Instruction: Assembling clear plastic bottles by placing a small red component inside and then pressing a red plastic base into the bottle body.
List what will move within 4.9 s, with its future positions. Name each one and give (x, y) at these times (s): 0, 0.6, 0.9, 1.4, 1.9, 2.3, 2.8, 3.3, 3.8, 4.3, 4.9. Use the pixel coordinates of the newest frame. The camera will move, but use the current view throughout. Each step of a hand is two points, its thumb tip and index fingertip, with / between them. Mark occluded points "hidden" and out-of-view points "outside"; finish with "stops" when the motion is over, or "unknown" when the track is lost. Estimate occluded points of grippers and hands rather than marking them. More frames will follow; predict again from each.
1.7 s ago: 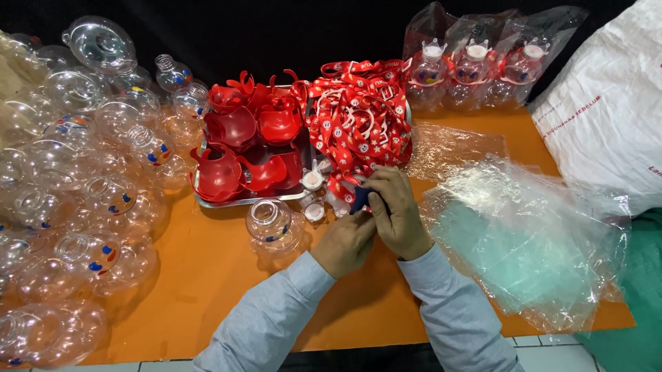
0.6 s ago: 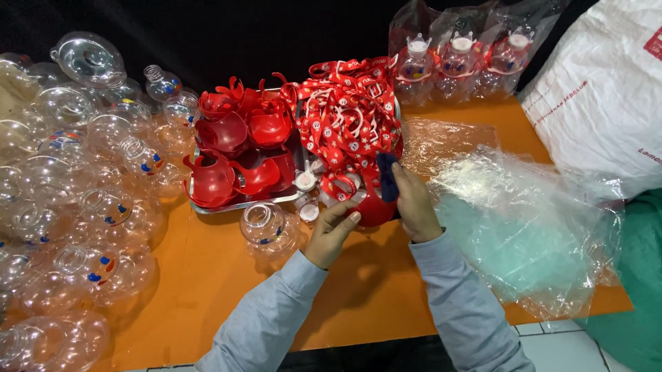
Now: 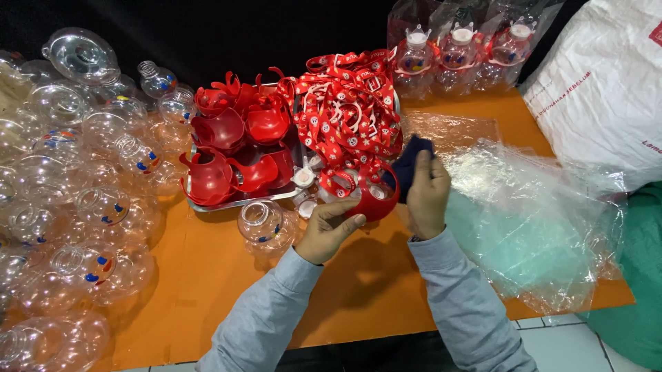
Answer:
dark blue cloth: (411, 163) (333, 187) (342, 183) (345, 175) (359, 186) (365, 181) (361, 181) (357, 182) (352, 182) (358, 189) (362, 182)
red plastic base shell: (373, 198) (343, 171) (328, 187) (331, 192) (337, 186) (344, 188) (343, 187) (345, 184) (347, 181) (350, 194) (348, 201)
left hand: (368, 220)/(374, 207) (328, 195)/(334, 189) (327, 183)/(335, 174) (325, 183)/(330, 171) (327, 187)/(331, 177) (334, 188)/(339, 174) (315, 188)/(349, 178) (314, 191)/(354, 185) (345, 199)/(351, 185) (350, 203)/(363, 196) (350, 203)/(362, 195)
right hand: (426, 153)/(410, 171) (325, 216)/(329, 185) (327, 216)/(351, 163) (356, 209)/(339, 176) (358, 188)/(364, 165) (369, 180)/(363, 161) (358, 190)/(348, 159) (344, 197)/(339, 166) (352, 195)/(350, 161) (350, 200)/(353, 162) (355, 194)/(366, 165)

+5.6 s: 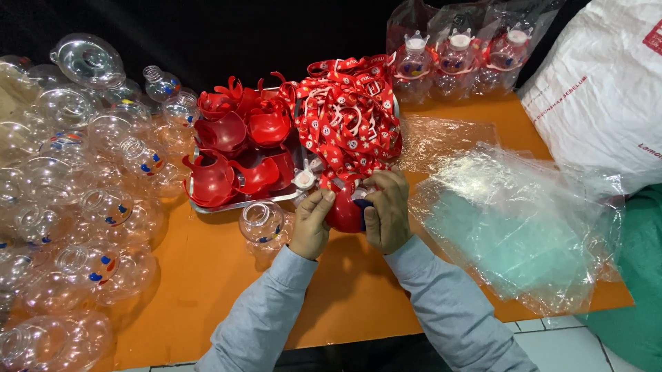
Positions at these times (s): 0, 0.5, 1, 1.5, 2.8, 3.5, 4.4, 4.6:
dark blue cloth: (363, 204) (358, 199) (395, 173) (390, 167) (374, 182) (362, 190) (389, 188) (386, 191)
red plastic base shell: (345, 211) (349, 210) (365, 209) (346, 196) (345, 199) (336, 201) (356, 200) (352, 200)
left hand: (330, 194)/(338, 202) (342, 200)/(348, 216) (346, 212)/(354, 220) (315, 202)/(336, 212) (327, 199)/(334, 202) (309, 189)/(323, 194) (348, 208)/(343, 196) (342, 209)/(338, 201)
right hand: (368, 210)/(366, 206) (358, 198)/(361, 205) (419, 170)/(404, 185) (410, 169)/(397, 188) (383, 179)/(371, 177) (364, 190)/(349, 180) (391, 185)/(371, 178) (388, 188)/(370, 175)

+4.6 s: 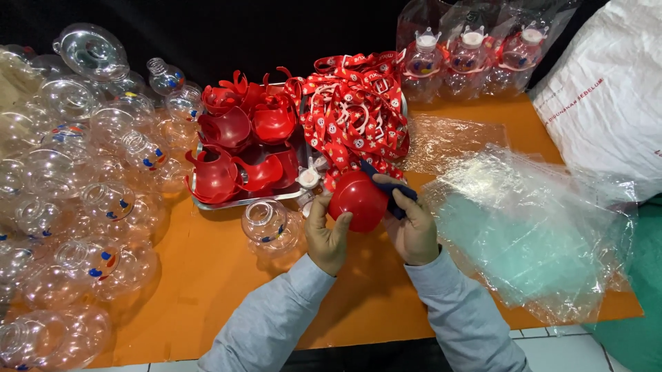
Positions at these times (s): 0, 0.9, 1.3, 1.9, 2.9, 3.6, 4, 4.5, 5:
dark blue cloth: (393, 193) (397, 192) (370, 196) (359, 203) (349, 207) (339, 213) (323, 229) (329, 192) (334, 224)
red plastic base shell: (358, 202) (365, 201) (346, 188) (335, 196) (344, 205) (339, 214) (341, 201) (329, 205) (334, 207)
left hand: (348, 210)/(344, 202) (348, 205)/(357, 201) (326, 195)/(344, 196) (334, 195)/(325, 176) (328, 203)/(349, 189) (314, 195)/(337, 181) (320, 187)/(344, 197) (311, 187)/(330, 177) (310, 188)/(331, 183)
right hand: (395, 190)/(377, 176) (402, 190)/(384, 185) (369, 209)/(359, 185) (363, 213)/(364, 204) (354, 207)/(357, 205) (336, 220)/(337, 212) (326, 238)/(309, 225) (341, 196)/(340, 188) (339, 227)/(331, 220)

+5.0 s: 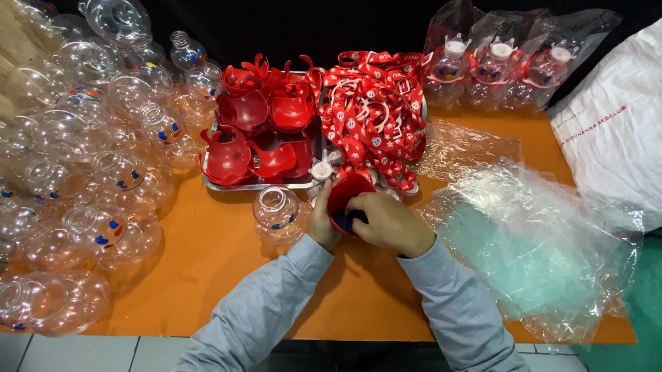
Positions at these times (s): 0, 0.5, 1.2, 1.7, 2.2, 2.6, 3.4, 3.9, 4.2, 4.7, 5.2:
dark blue cloth: (349, 219) (358, 228) (348, 204) (349, 220) (369, 187) (366, 185) (367, 175) (367, 185) (382, 175) (371, 161) (345, 177)
red plastic base shell: (350, 202) (350, 202) (345, 197) (353, 198) (356, 207) (354, 206) (357, 206) (359, 208) (369, 203) (357, 186) (361, 178)
left hand: (328, 180)/(349, 178) (328, 172)/(355, 178) (327, 177)/(353, 175) (340, 178)/(364, 181) (336, 178)/(358, 173) (332, 179)/(362, 173) (348, 176)/(367, 178) (368, 195)/(361, 178) (362, 197)/(357, 192) (347, 188)/(356, 188) (318, 172)/(347, 169)
right hand: (354, 222)/(346, 215) (356, 243)/(343, 237) (345, 207)/(340, 196) (346, 225)/(336, 218) (369, 187)/(378, 185) (356, 186)/(382, 156) (370, 183)/(362, 171) (365, 187)/(360, 173) (384, 180)/(380, 170) (367, 186)/(373, 158) (345, 206)/(343, 182)

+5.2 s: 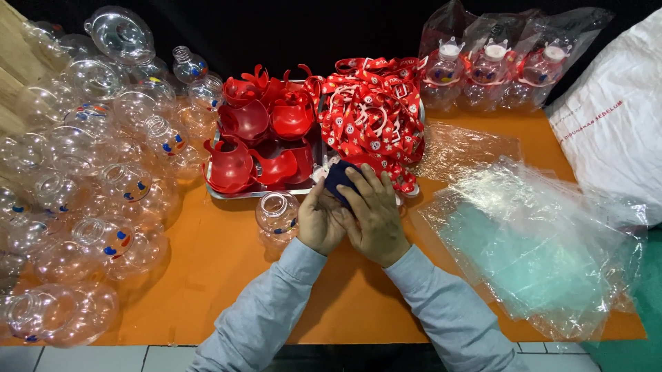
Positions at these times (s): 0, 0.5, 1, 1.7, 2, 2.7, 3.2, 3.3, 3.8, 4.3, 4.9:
dark blue cloth: (340, 180) (346, 190) (365, 180) (387, 163) (369, 172) (376, 168) (388, 169) (386, 169) (358, 179) (409, 171) (358, 230)
red plastic base shell: (357, 181) (361, 173) (354, 181) (375, 190) (363, 190) (359, 176) (364, 181) (363, 181) (347, 194) (368, 194) (366, 195)
left hand: (315, 176)/(343, 173) (329, 179)/(346, 174) (342, 180)/(350, 172) (377, 203)/(385, 189) (372, 200)/(378, 196) (345, 191)/(351, 182) (340, 180)/(350, 172) (340, 180)/(351, 173) (334, 181)/(344, 178) (335, 186)/(350, 184) (333, 192)/(346, 188)
right hand: (341, 208)/(339, 185) (346, 209)/(342, 199) (379, 196)/(367, 183) (389, 194)/(388, 160) (372, 194)/(363, 172) (371, 197)/(370, 172) (395, 198)/(393, 169) (394, 198)/(389, 170) (364, 204)/(352, 183) (431, 172)/(417, 159) (366, 218)/(365, 211)

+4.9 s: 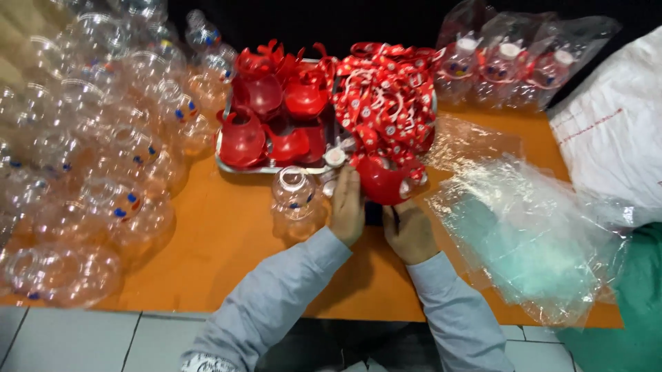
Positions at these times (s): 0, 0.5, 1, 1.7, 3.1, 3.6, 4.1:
dark blue cloth: (375, 214) (388, 250) stops
red plastic base shell: (385, 181) (390, 190) (406, 215) (369, 208) (391, 204) (390, 205) (386, 191)
clear bottle with duck face: (296, 199) (296, 199) (296, 199) (330, 170) (364, 169) (368, 179) (364, 177)
left hand: (352, 175)/(365, 172) (356, 185)/(374, 185) (323, 201)/(284, 185) (354, 206)/(319, 159) (382, 195)/(370, 161) (379, 200)/(372, 173) (377, 187)/(366, 162)
right hand: (382, 203)/(380, 197) (393, 224)/(391, 203) (445, 188)/(418, 202) (375, 162)/(362, 185) (393, 150)/(384, 144) (388, 156)/(382, 147) (415, 143)/(397, 140)

